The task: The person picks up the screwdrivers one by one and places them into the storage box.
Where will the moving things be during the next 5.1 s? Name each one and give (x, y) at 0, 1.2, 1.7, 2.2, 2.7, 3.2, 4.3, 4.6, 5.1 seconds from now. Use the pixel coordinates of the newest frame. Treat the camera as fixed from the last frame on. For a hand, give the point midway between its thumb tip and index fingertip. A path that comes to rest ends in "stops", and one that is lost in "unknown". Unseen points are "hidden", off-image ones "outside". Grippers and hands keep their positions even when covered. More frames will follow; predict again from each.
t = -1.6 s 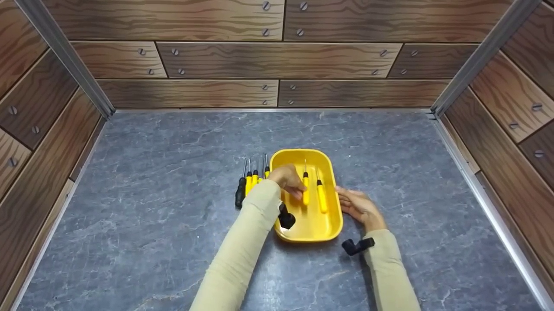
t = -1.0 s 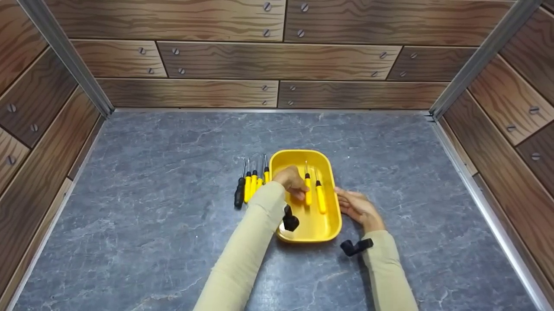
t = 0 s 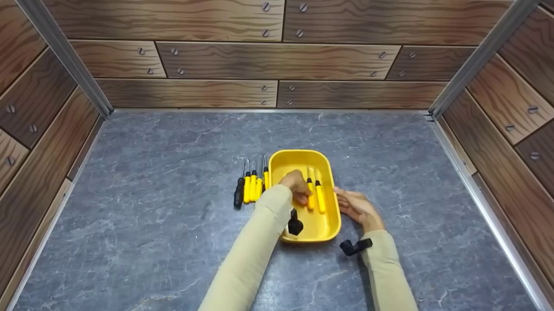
left hand: (316, 197) (319, 199) (319, 196) (319, 191) (317, 190) (311, 192) (283, 183) (275, 182) (266, 181)

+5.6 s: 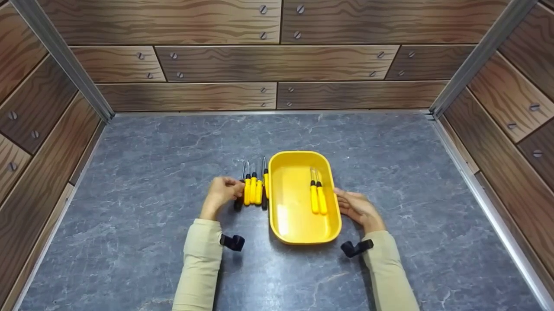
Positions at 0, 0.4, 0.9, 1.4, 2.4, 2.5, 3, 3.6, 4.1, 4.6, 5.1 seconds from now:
left hand: (252, 189) (246, 193) (248, 199) (251, 201) (250, 200) (250, 200) (248, 198) (248, 198) (249, 196) (249, 194) (251, 192)

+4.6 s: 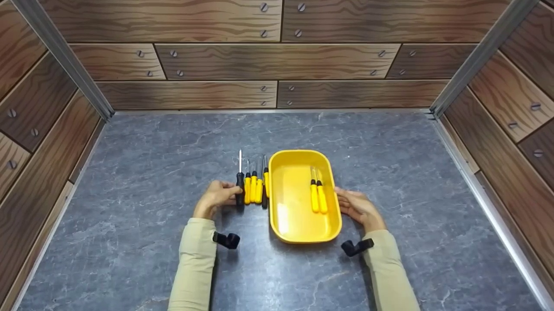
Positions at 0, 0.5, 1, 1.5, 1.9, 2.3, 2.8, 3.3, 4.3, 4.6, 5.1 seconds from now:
black-handled screwdriver: (240, 184) (242, 183) (244, 182) (247, 182) (250, 180) (252, 180) (257, 179) (260, 178) (269, 175) (271, 174) (276, 175)
left hand: (249, 193) (251, 191) (254, 191) (256, 191) (260, 190) (262, 189) (266, 188) (270, 188) (278, 185) (281, 184) (286, 186)

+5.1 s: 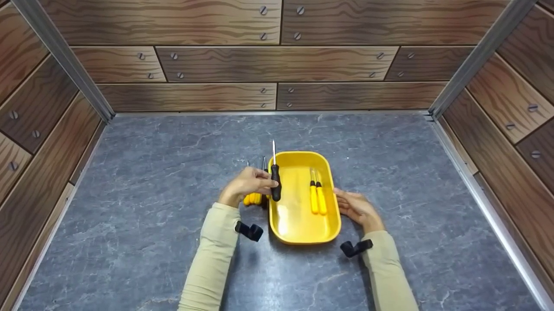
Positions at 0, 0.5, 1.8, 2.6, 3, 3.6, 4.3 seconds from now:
black-handled screwdriver: (275, 176) (280, 177) (290, 179) (295, 184) (297, 182) (299, 186) (305, 193)
left hand: (286, 187) (290, 187) (299, 190) (304, 193) (303, 191) (306, 191) (312, 199)

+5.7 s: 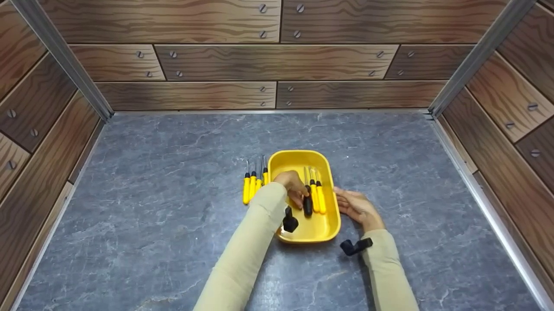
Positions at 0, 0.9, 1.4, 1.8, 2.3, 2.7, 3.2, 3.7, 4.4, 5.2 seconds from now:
left hand: (313, 201) (310, 189) (307, 185) (301, 184) (290, 181) (281, 181) (272, 182) (261, 185) (252, 189) (256, 196)

